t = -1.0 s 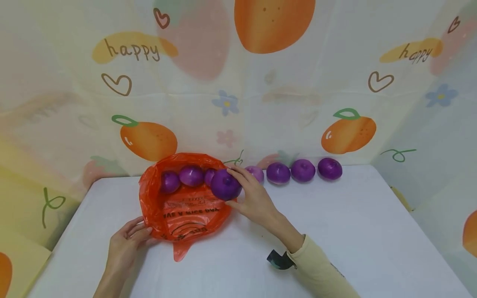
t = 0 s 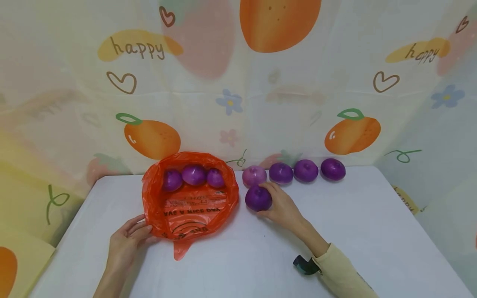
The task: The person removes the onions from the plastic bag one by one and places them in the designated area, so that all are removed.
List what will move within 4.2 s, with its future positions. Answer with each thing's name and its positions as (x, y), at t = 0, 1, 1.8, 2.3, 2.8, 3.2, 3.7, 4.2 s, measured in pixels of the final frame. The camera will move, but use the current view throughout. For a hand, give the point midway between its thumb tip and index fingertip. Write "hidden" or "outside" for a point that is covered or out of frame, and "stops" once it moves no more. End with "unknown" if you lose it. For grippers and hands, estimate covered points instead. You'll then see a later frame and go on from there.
purple onion: (215, 178) (215, 178) (215, 178) (213, 184) (210, 190) (210, 198) (202, 200) (201, 195)
right hand: (254, 199) (249, 191) (198, 184) (201, 173) (200, 187) (202, 194) (194, 200) (193, 195)

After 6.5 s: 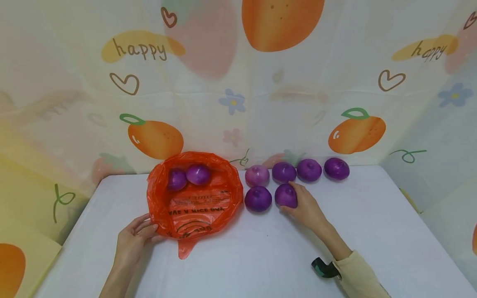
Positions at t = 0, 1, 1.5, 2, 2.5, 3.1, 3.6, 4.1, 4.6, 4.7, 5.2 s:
purple onion: (198, 174) (198, 174) (198, 174) (198, 174) (197, 175) (197, 178) (198, 182) (203, 181) (229, 175) (234, 176) (263, 178)
right hand: (281, 194) (274, 185) (224, 180) (194, 177) (193, 172) (193, 177) (193, 181) (199, 179) (224, 173) (229, 175) (257, 176)

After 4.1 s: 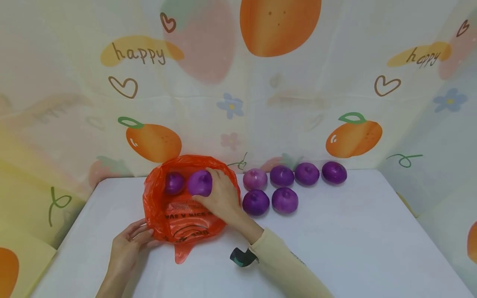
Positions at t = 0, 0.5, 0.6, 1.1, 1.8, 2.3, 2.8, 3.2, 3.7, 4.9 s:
purple onion: (200, 184) (227, 178) (232, 179) (261, 181) (297, 180) (313, 188) (312, 196) stops
right hand: (197, 182) (222, 176) (227, 178) (255, 180) (292, 178) (307, 187) (307, 194) (308, 188) (262, 174) (174, 185)

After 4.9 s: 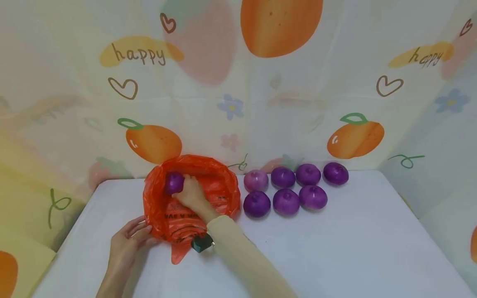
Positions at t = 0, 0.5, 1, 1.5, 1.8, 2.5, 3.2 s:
purple onion: (174, 183) (176, 181) (176, 185) (180, 187) (180, 188) (238, 167) (310, 177)
right hand: (174, 186) (171, 183) (175, 186) (179, 186) (179, 187) (235, 168) (307, 177)

